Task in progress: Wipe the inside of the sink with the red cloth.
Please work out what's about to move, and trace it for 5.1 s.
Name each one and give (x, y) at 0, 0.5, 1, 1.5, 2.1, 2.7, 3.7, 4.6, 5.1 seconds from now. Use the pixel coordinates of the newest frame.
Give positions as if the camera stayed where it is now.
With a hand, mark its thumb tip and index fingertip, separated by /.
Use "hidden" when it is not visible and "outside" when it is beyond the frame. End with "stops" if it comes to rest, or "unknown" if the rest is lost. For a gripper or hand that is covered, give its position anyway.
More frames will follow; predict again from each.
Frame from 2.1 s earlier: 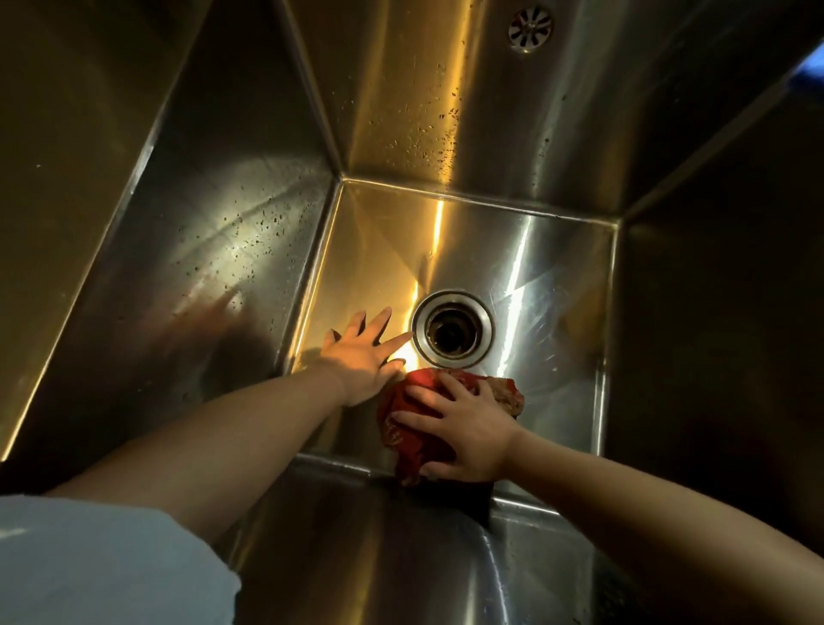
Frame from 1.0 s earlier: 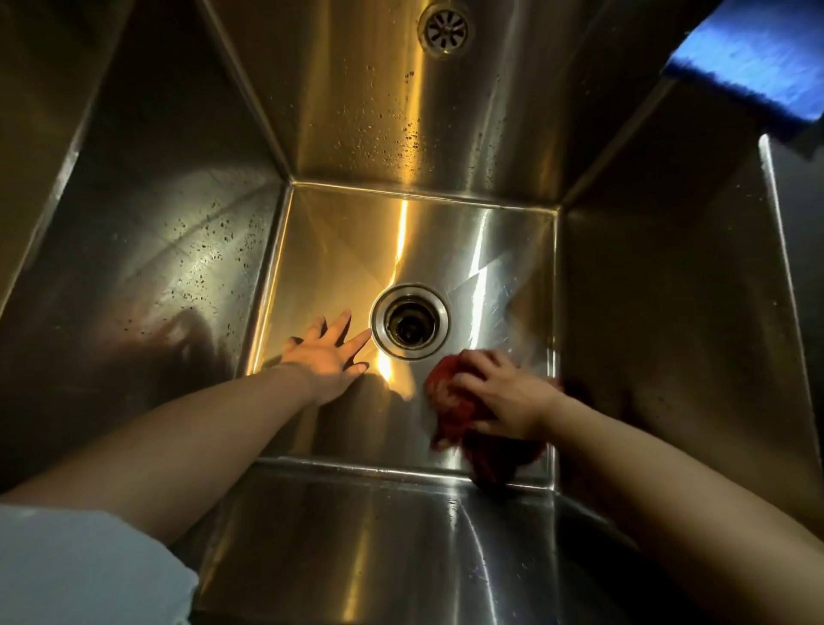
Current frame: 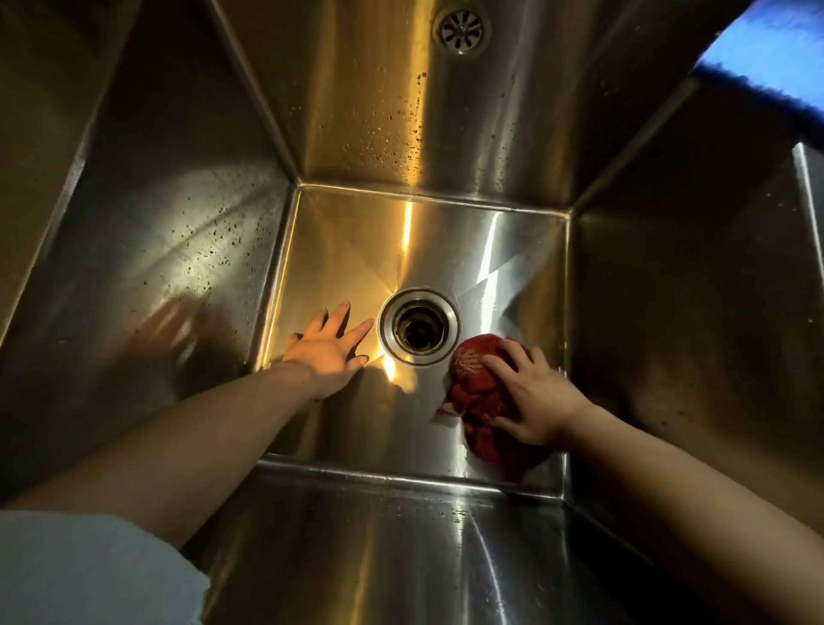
red cloth: (496, 402) (459, 436) (448, 381) (439, 394) (438, 402) (315, 404) (292, 388) (319, 393) (335, 392)
left hand: (366, 355)/(371, 315) (367, 356)/(371, 314) (366, 355)/(371, 315) (417, 349)/(420, 310) (449, 422)/(465, 373) (322, 441)/(343, 382) (297, 396)/(328, 363) (325, 405)/(357, 379) (344, 395)/(358, 364)
right hand: (487, 419)/(480, 351) (454, 474)/(430, 407) (430, 376)/(463, 328) (501, 348)/(507, 310) (481, 407)/(484, 355) (463, 433)/(445, 384) (464, 441)/(445, 391) (502, 443)/(470, 384) (512, 415)/(490, 349)

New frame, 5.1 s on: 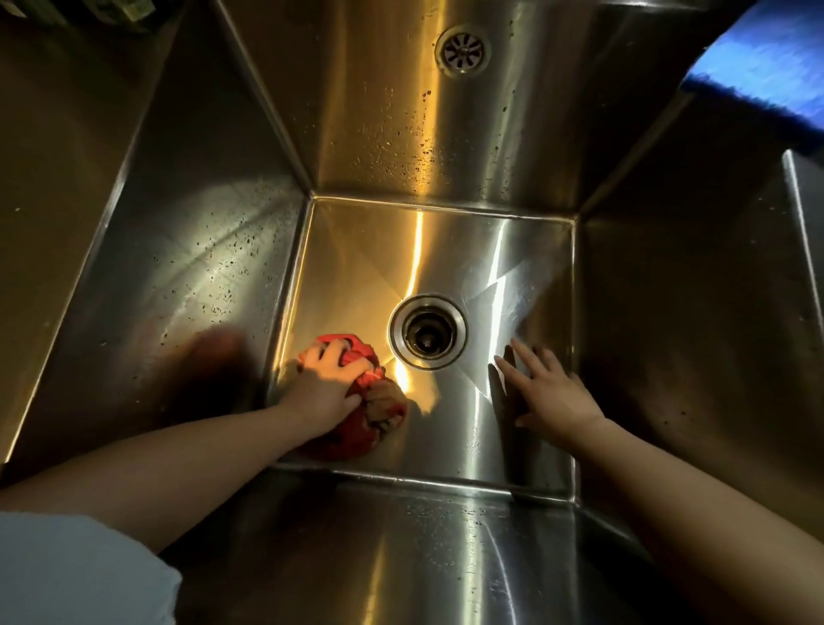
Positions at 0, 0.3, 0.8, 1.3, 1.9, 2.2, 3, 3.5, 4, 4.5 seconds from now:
red cloth: (348, 394) (412, 417) (395, 415) (425, 423) (501, 387) (490, 399) (476, 416) (473, 401) (442, 419) (436, 416)
left hand: (356, 398)/(369, 367) (428, 415)/(423, 378) (370, 343)/(378, 309) (374, 368)/(385, 338) (376, 409)/(398, 371) (359, 417)/(397, 371) (364, 409)/(396, 368) (366, 409)/(395, 362) (438, 410)/(447, 352) (429, 439)/(454, 395)
right hand: (520, 417)/(498, 353) (530, 406)/(514, 340) (401, 443)/(379, 385) (444, 470)/(407, 447) (512, 420)/(491, 373) (500, 440)/(469, 397) (483, 448)/(453, 410) (477, 437)/(452, 380) (498, 386)/(493, 346) (497, 409)/(481, 358)

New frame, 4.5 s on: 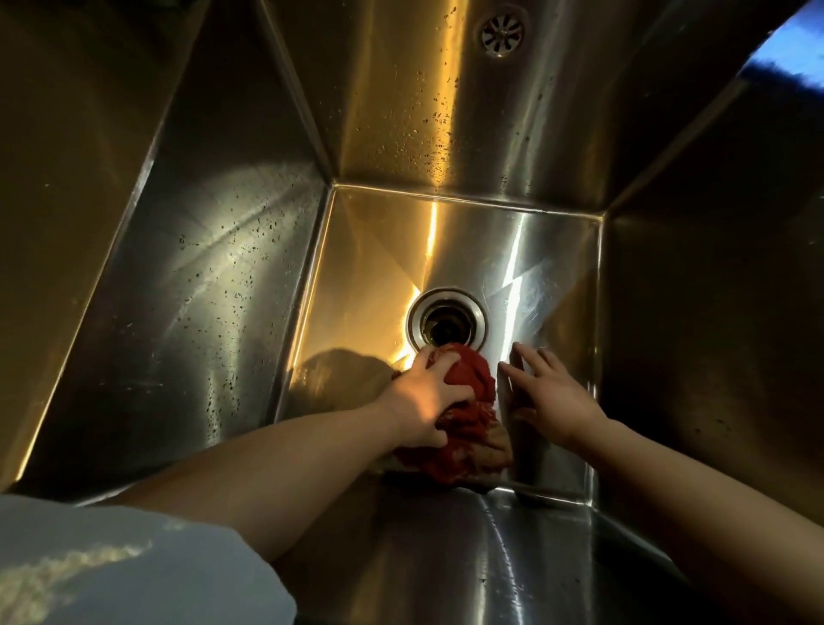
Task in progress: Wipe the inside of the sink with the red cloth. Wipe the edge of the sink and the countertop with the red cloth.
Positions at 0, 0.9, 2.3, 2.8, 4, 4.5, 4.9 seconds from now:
red cloth: (453, 412) (329, 366) (361, 306) (369, 334) (302, 295) (1, 75) (50, 101)
left hand: (445, 435)/(472, 391) (339, 398)/(364, 357) (381, 306)/(381, 274) (379, 371)/(384, 300) (273, 332)/(305, 172) outside (48, 109)/(17, 2)
right hand: (515, 408)/(500, 355) (513, 413)/(498, 356) (519, 415)/(498, 356) (515, 411)/(496, 357) (347, 341)/(367, 232) (92, 110)/outside (55, 141)/(91, 62)

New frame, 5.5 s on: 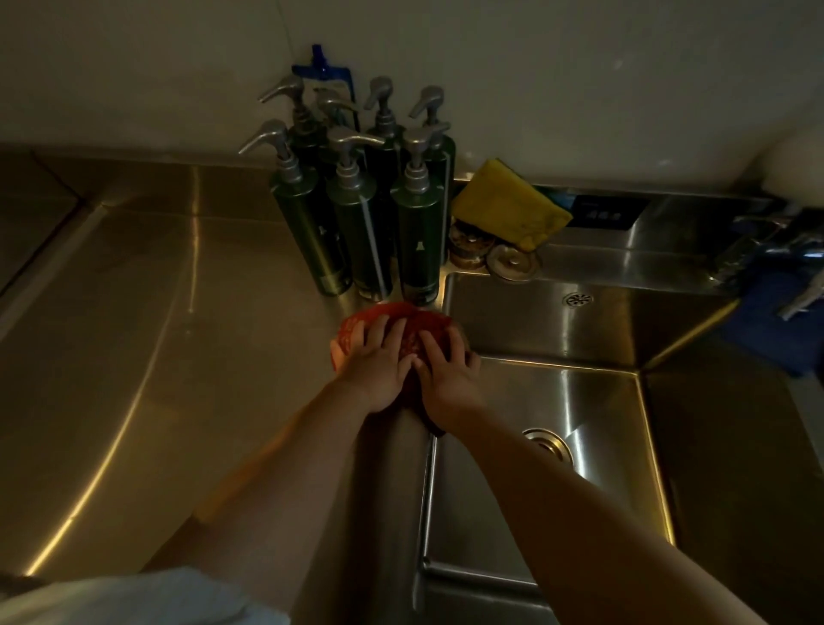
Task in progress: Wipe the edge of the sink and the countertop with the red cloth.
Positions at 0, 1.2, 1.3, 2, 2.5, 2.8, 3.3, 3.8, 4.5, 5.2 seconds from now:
red cloth: (402, 345) (396, 576) (391, 568) (386, 524) (451, 615) outside outside outside outside outside
left hand: (411, 352)/(401, 314) (420, 595)/(395, 523) (420, 586)/(395, 515) (407, 531)/(390, 474) (481, 608)/(453, 551) outside/(531, 609) outside outside/(503, 609) outside/(372, 551) outside/(519, 595)
right hand: (419, 355)/(425, 328) outside/(421, 544) outside/(410, 548) (414, 542)/(412, 498) (493, 620)/(473, 571) outside outside outside/(529, 619) outside/(399, 589) outside

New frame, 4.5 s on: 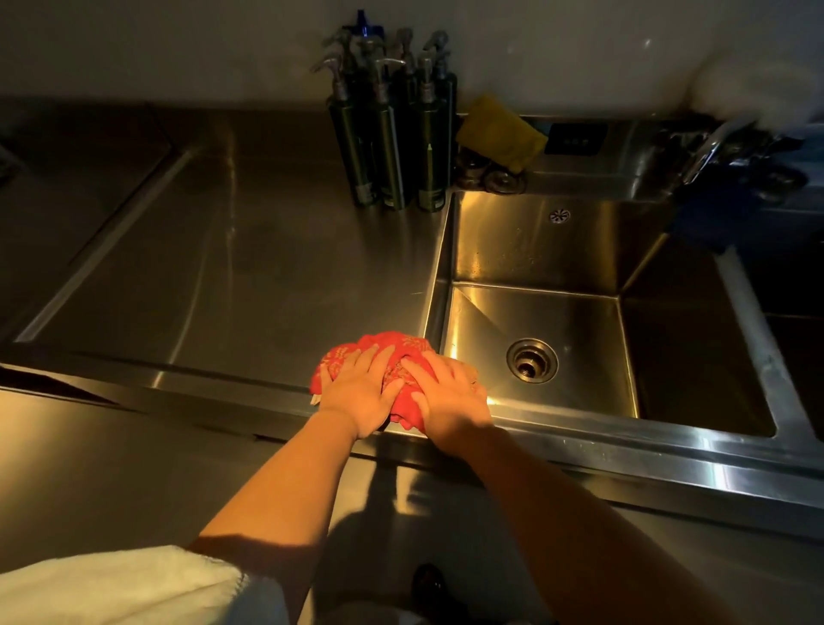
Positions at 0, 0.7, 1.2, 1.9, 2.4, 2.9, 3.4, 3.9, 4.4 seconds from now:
red cloth: (389, 376) (490, 400) (657, 429) (783, 423) (764, 379) (735, 305) (724, 285) (752, 344) (771, 387)
left hand: (400, 374)/(390, 342) (512, 401)/(490, 362) (685, 430)/(648, 388) (798, 444)/(781, 386) (776, 398)/(761, 344) (738, 319)/(736, 275) (729, 293)/(724, 260) (743, 354)/(746, 319) (751, 391)/(761, 352)
right hand: (406, 390)/(408, 351) (531, 422)/(517, 378) (697, 459)/(681, 404) (815, 436)/(795, 396) (782, 382)/(772, 346) (750, 306)/(745, 282) (740, 285)/(740, 266) (763, 355)/(761, 324) (788, 391)/(778, 360)

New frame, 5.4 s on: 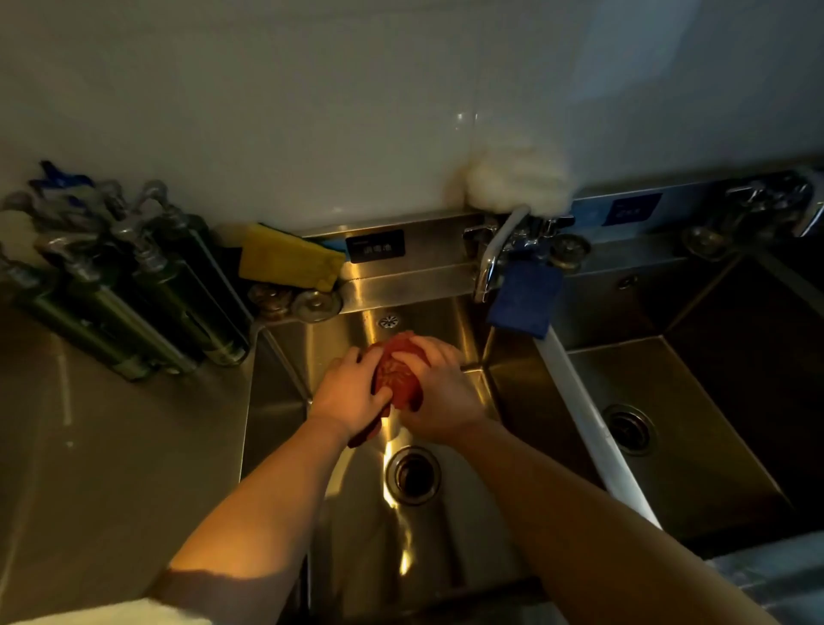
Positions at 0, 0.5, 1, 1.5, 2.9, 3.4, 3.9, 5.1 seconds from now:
red cloth: (397, 378) (408, 304) (408, 290) (401, 280) (402, 337) (379, 380) (251, 457) outside
left hand: (391, 388)/(383, 347) (395, 315)/(413, 283) (395, 318)/(408, 277) (389, 305)/(398, 261) (393, 355)/(404, 321) (370, 393)/(378, 357) (237, 464)/(247, 417) outside/(100, 595)
right hand: (398, 401)/(394, 349) (425, 328)/(418, 288) (430, 307)/(429, 266) (420, 294)/(421, 259) (428, 348)/(419, 323) (405, 390)/(394, 361) (265, 470)/(262, 431) outside/(113, 612)

